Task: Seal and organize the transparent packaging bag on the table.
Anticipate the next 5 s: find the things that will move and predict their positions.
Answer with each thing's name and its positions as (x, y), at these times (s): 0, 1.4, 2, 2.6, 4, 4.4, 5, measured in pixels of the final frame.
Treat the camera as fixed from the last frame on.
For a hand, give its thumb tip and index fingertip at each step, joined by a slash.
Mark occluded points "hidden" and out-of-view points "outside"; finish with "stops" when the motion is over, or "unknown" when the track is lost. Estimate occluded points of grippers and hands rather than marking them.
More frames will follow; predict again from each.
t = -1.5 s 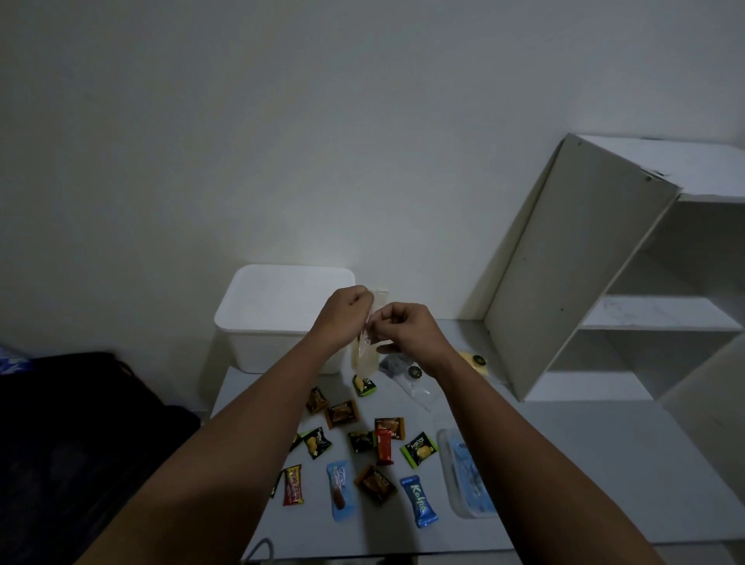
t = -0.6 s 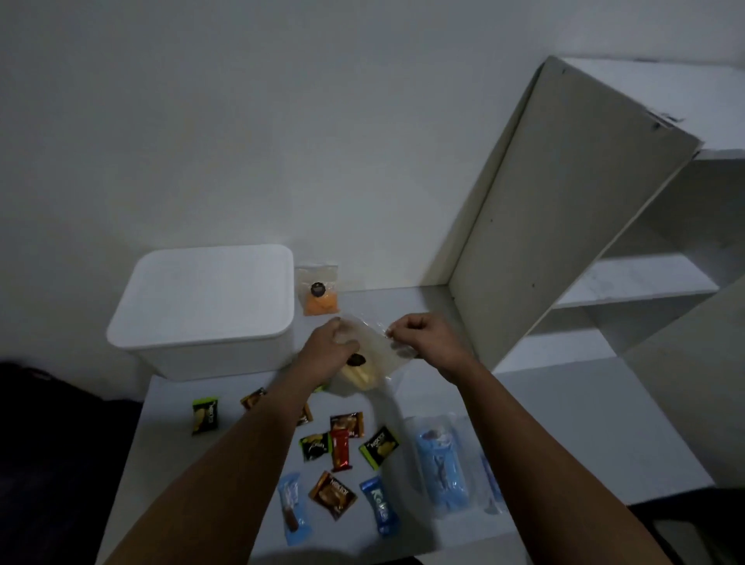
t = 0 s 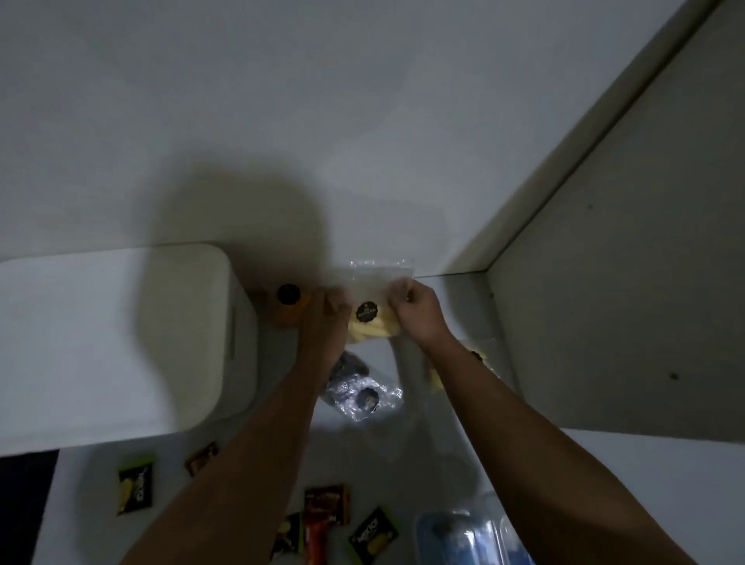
clear bag of short yellow snacks: (372, 308) (304, 395) stops
clear bag of dark snacks: (363, 390) (383, 420) (282, 564) outside outside outside outside
left hand: (350, 303)/(345, 302) (366, 462)/(357, 440) outside outside outside outside outside
right hand: (394, 294)/(391, 303) (425, 449)/(426, 453) outside outside outside outside outside

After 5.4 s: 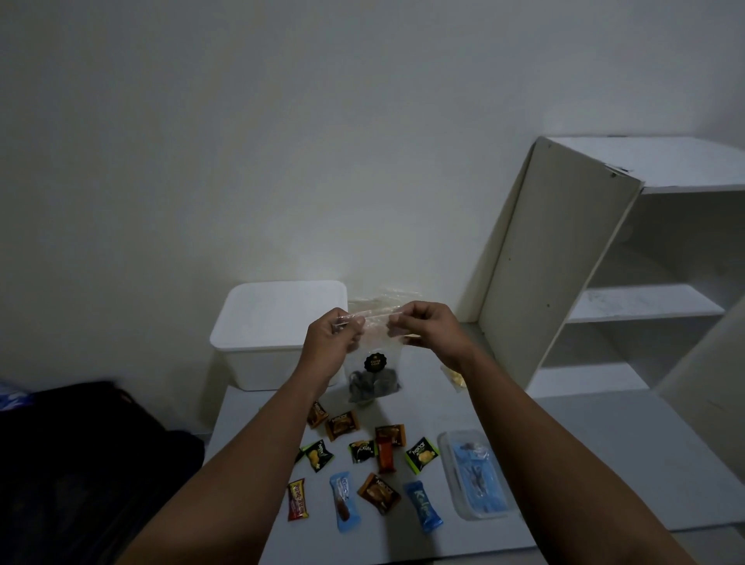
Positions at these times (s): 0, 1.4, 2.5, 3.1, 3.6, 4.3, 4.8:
clear bag of dark snacks: (374, 359) (382, 357) (378, 363) (385, 365) (378, 368) (367, 378) (376, 351)
left hand: (361, 320)/(358, 332) (369, 320)/(374, 326) (361, 317)/(371, 329) (363, 316)/(368, 322) (365, 323)/(370, 333) (362, 331)/(364, 345) (368, 325)/(362, 340)
right hand: (393, 320)/(394, 323) (389, 317)/(389, 320) (390, 326)/(394, 333) (398, 323)/(396, 327) (380, 324)/(375, 331) (378, 342)/(377, 351) (377, 319)/(377, 333)

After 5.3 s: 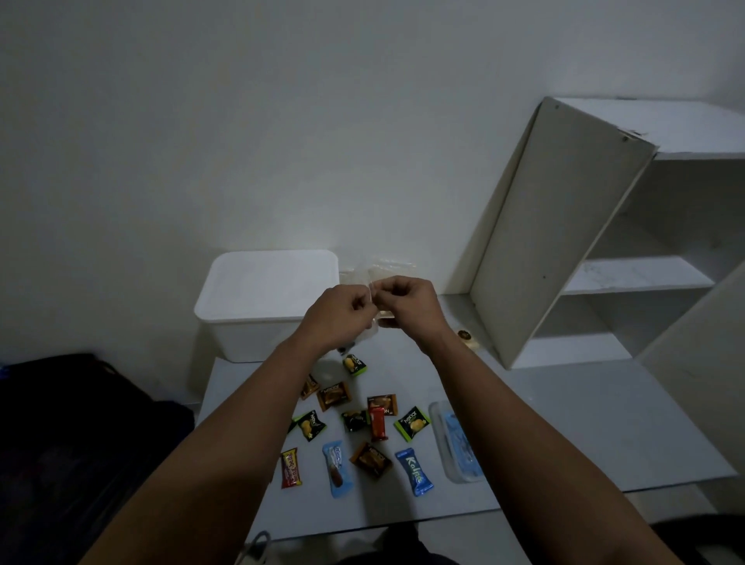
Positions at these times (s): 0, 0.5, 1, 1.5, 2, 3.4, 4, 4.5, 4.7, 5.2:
clear bag of dark snacks: (368, 324) (364, 328) (395, 359) (437, 324) (420, 290) (423, 284) stops
clear bag of long yellow sticks: (466, 339) (466, 339) (466, 339) (466, 339) (466, 339) (425, 344) (375, 354) (373, 358) (369, 366) (368, 363)
left hand: (370, 307)/(369, 320) (367, 318)/(365, 324) (384, 331)/(390, 337) (423, 316)/(427, 314) (423, 300)/(415, 294) (421, 319)/(421, 331) (371, 337)/(354, 345) (365, 323)/(368, 327) (361, 324)/(363, 336) (360, 315)/(363, 329)
right hand: (376, 296)/(372, 295) (376, 315)/(373, 317) (427, 321)/(420, 325) (446, 327)/(438, 328) (430, 293)/(426, 292) (433, 320)/(428, 327) (399, 324)/(394, 316) (389, 320)/(391, 330) (384, 319)/(382, 326) (385, 325)/(385, 330)

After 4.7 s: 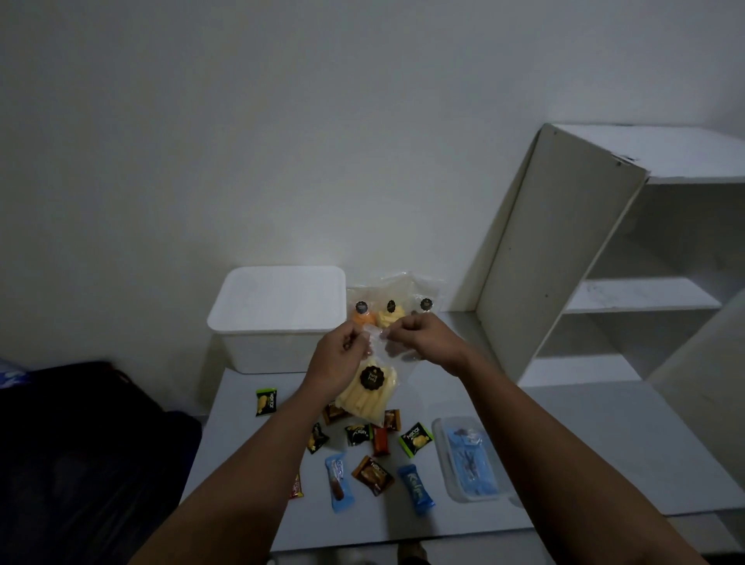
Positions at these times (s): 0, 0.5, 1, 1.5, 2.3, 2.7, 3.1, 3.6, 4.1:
clear bag of long yellow sticks: (370, 377) (369, 374) (368, 372) (371, 367) stops
left hand: (364, 337)/(366, 348) (363, 328)/(366, 341) (365, 330)/(377, 337) (368, 329)/(376, 335) (364, 320)/(373, 326) (367, 326)/(377, 334) (368, 327)/(377, 333) (360, 324)/(373, 332) (357, 319)/(366, 333)
right hand: (386, 332)/(384, 340) (386, 338)/(387, 343) (384, 335)/(385, 342) (391, 327)/(393, 338) (400, 323)/(404, 329) (391, 328)/(391, 333) (389, 329)/(386, 333) (385, 328)/(390, 337) (382, 327)/(382, 334)

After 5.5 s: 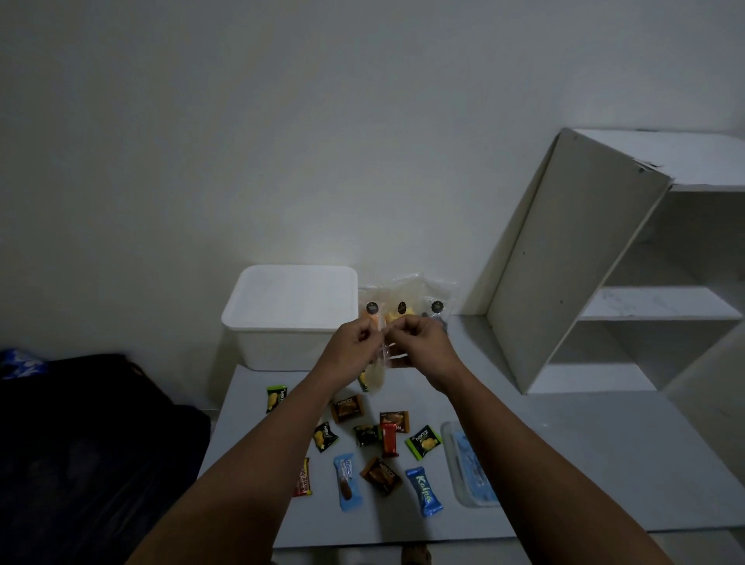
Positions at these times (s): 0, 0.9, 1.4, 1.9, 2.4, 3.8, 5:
clear bag of long yellow sticks: (376, 361) (385, 344) (383, 337) (385, 348) (395, 344) (463, 338) (470, 312)
left hand: (381, 333)/(373, 346) (383, 319)/(383, 336) (384, 332)/(379, 343) (388, 331)/(379, 348) (393, 322)/(388, 338) (461, 314)/(461, 320) (453, 308)/(451, 306)
right hand: (388, 331)/(387, 341) (389, 329)/(387, 326) (392, 329)/(389, 327) (397, 319)/(391, 325) (404, 333)/(402, 329) (484, 308)/(488, 310) (467, 301)/(470, 304)

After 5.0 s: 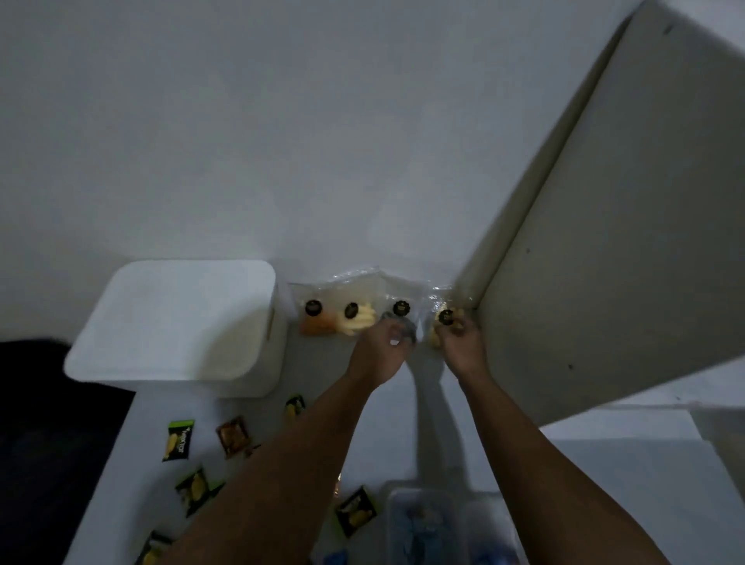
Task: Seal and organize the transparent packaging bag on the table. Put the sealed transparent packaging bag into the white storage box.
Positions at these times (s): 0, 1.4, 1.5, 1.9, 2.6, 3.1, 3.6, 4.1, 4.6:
white storage box lid: (177, 320) (265, 307) (315, 333) (399, 406) (408, 395) stops
left hand: (407, 340)/(405, 332) (151, 304)/(152, 300) (210, 327)/(209, 317) (324, 409)/(323, 408) (360, 407)/(337, 395) (334, 405)/(323, 384) (317, 358)/(304, 337) (314, 305)/(309, 307) (306, 301)/(307, 304)
right hand: (431, 326)/(438, 324) (343, 345)/(353, 342) (387, 374)/(391, 375) (475, 435)/(469, 445) (460, 411)/(485, 417) (434, 402)/(447, 396) (367, 352)/(382, 343) (329, 305)/(368, 299) (371, 303)/(368, 307)

